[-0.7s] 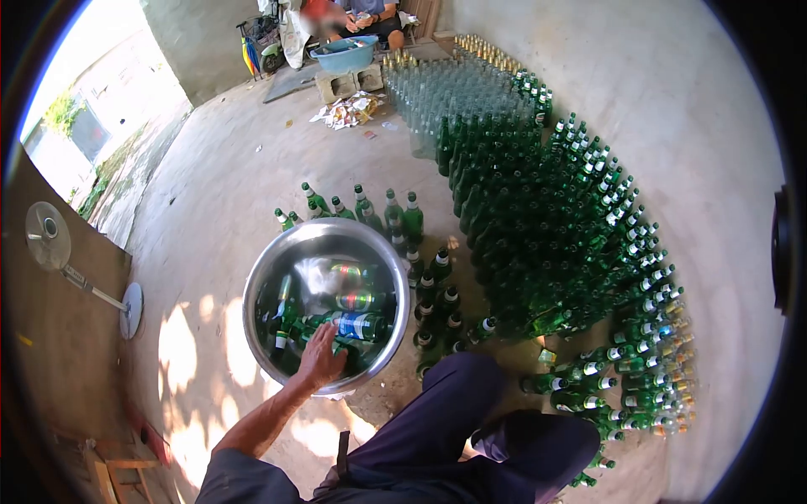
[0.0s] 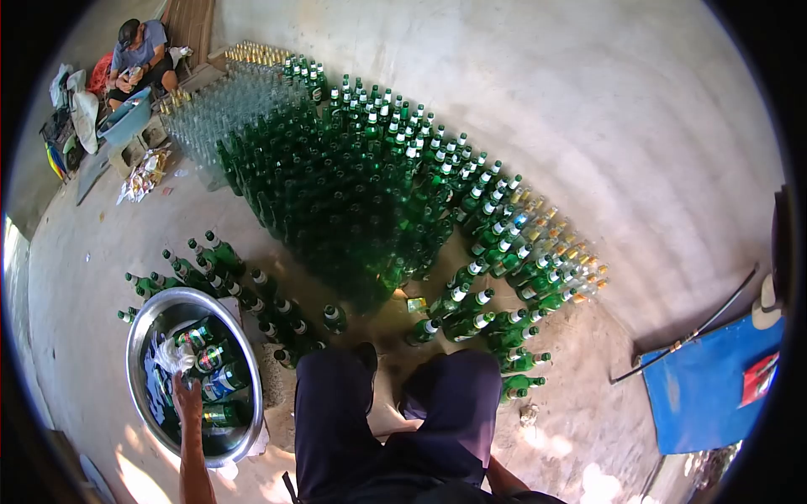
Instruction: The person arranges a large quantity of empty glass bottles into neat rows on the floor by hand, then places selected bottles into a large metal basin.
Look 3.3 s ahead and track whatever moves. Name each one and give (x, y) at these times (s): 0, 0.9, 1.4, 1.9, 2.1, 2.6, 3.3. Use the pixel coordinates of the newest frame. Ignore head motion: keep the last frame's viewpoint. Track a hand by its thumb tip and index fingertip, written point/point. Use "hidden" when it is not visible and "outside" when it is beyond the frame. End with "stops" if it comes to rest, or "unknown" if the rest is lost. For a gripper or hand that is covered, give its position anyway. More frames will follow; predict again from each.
left hand: (194, 384)/(178, 369) (245, 437)/(224, 426) (233, 416)/(218, 405) (245, 420)/(227, 407) (247, 426)/(230, 413) (252, 335)/(254, 334) (212, 349)/(217, 345)
right hand: (460, 440)/(458, 438) (443, 422)/(440, 424) (454, 424)/(456, 425) (509, 350)/(508, 341) (505, 328)/(505, 306) (343, 376)/(343, 357) (332, 404)/(338, 391)

